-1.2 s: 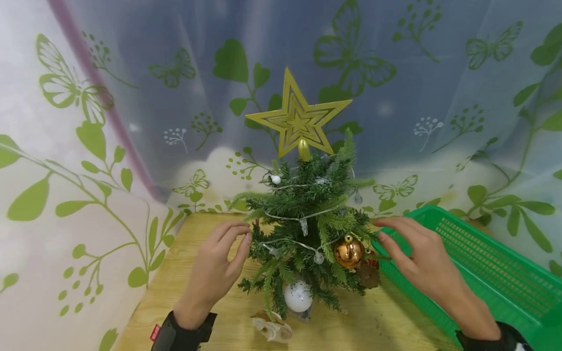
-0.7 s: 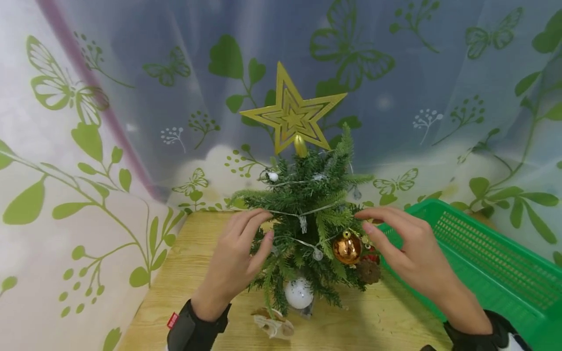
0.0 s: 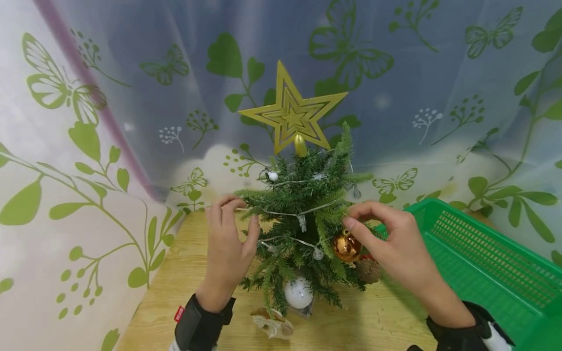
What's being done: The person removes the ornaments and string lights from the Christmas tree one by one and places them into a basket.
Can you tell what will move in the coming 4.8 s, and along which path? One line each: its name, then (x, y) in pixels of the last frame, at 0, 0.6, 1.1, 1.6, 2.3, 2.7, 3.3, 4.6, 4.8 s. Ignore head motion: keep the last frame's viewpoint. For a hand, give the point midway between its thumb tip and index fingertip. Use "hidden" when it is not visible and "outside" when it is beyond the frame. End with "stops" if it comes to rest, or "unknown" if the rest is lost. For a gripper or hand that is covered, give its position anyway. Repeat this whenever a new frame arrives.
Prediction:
shiny gold ball ornament: (346, 247) (340, 244) (351, 233) (349, 244) (353, 251) (371, 243) hidden (454, 285) (452, 286)
right hand: (343, 218) (351, 210) (335, 198) (342, 201) (341, 219) (338, 209) (350, 217) (433, 269) (429, 272)

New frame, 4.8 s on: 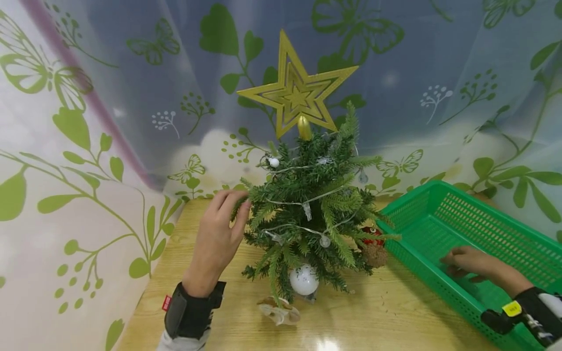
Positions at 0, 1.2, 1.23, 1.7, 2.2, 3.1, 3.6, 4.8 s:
brown pine cone ornament: (375, 254) (375, 254) (375, 254) (375, 254) (391, 262) hidden hidden (469, 273)
right hand: (434, 256) (396, 228) (394, 228) (384, 229) (384, 230) (389, 232) (395, 236) (439, 236)

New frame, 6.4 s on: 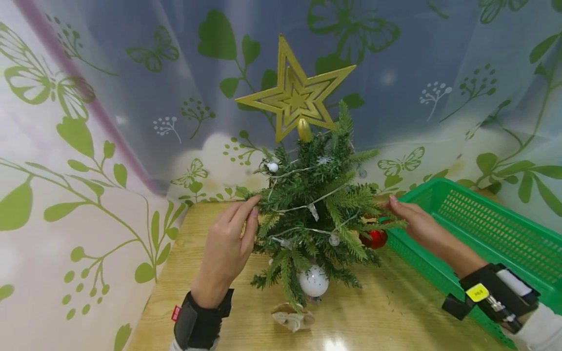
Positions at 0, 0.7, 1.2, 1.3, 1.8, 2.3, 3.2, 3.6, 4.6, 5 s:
red ball ornament: (374, 237) (384, 233) (401, 237) (403, 237) (417, 241) (436, 248) (475, 280) (481, 290) stops
white glitter ball ornament: (313, 281) (313, 281) (313, 281) (313, 281) (313, 281) (313, 281) (313, 281) (313, 281) (313, 281) (342, 264)
left hand: (261, 203) (261, 204) (260, 204) (260, 204) (262, 206) (264, 207) (269, 214) (281, 220) (317, 232) (317, 234)
right hand: (380, 202) (381, 197) (389, 210) (391, 212) (400, 213) (418, 215) (436, 241) (432, 252) (355, 246) (340, 255)

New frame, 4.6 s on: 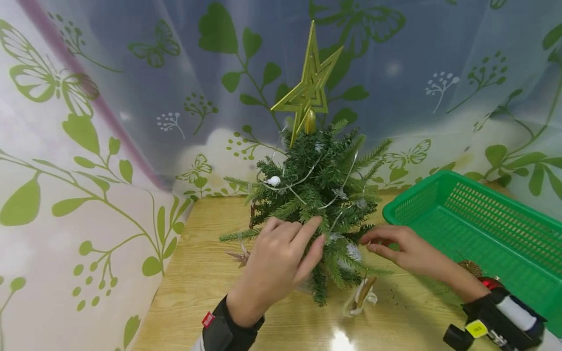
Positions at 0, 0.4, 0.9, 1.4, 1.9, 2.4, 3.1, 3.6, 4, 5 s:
white glitter ball ornament: (350, 254) (343, 258) (371, 259) (384, 260) (379, 271) (368, 264) (357, 264) (370, 256) (381, 254) (453, 238)
right hand: (360, 241) (344, 250) (360, 250) (367, 231) (360, 241) (361, 236) (357, 238) (370, 236) (378, 231) (458, 214)

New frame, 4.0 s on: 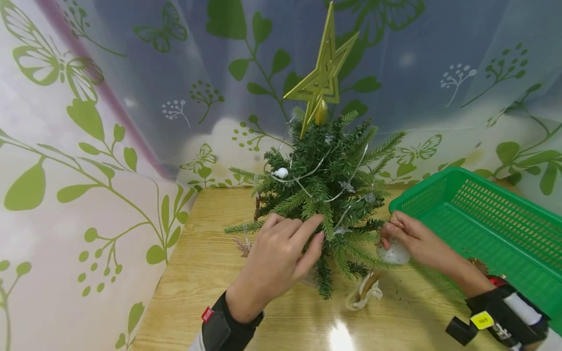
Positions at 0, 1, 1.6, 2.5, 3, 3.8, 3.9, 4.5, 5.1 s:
white glitter ball ornament: (393, 252) (466, 236) (494, 262) (466, 253) (442, 245) stops
snowman ornament: (364, 291) (364, 291) (364, 291) (364, 291) (364, 291) (387, 288) (387, 297) (384, 318) (374, 314)
right hand: (385, 227) (467, 211) (472, 237) (412, 237) (380, 246) (390, 255) (390, 256) (395, 265) (368, 299)

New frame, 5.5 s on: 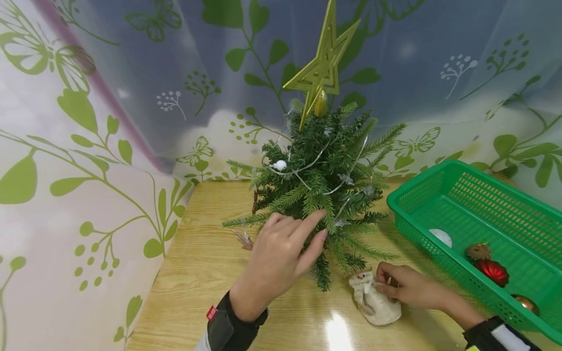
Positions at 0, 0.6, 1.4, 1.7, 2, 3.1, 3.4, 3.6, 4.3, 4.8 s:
snowman ornament: (375, 297) (424, 245) (478, 240) (477, 243) (473, 249) stops
small Christmas tree with star topper: (321, 186) (322, 186) (322, 186) (321, 186) (322, 187) (314, 189) (312, 188) stops
left hand: (325, 221) (330, 220) (330, 221) (330, 221) (281, 212) (264, 266) (283, 276) (292, 278) (324, 284) (326, 283)
right hand: (374, 281) (430, 242) (478, 239) (477, 241) (475, 241) (472, 239) (445, 238) (398, 243) (335, 255) (328, 263)

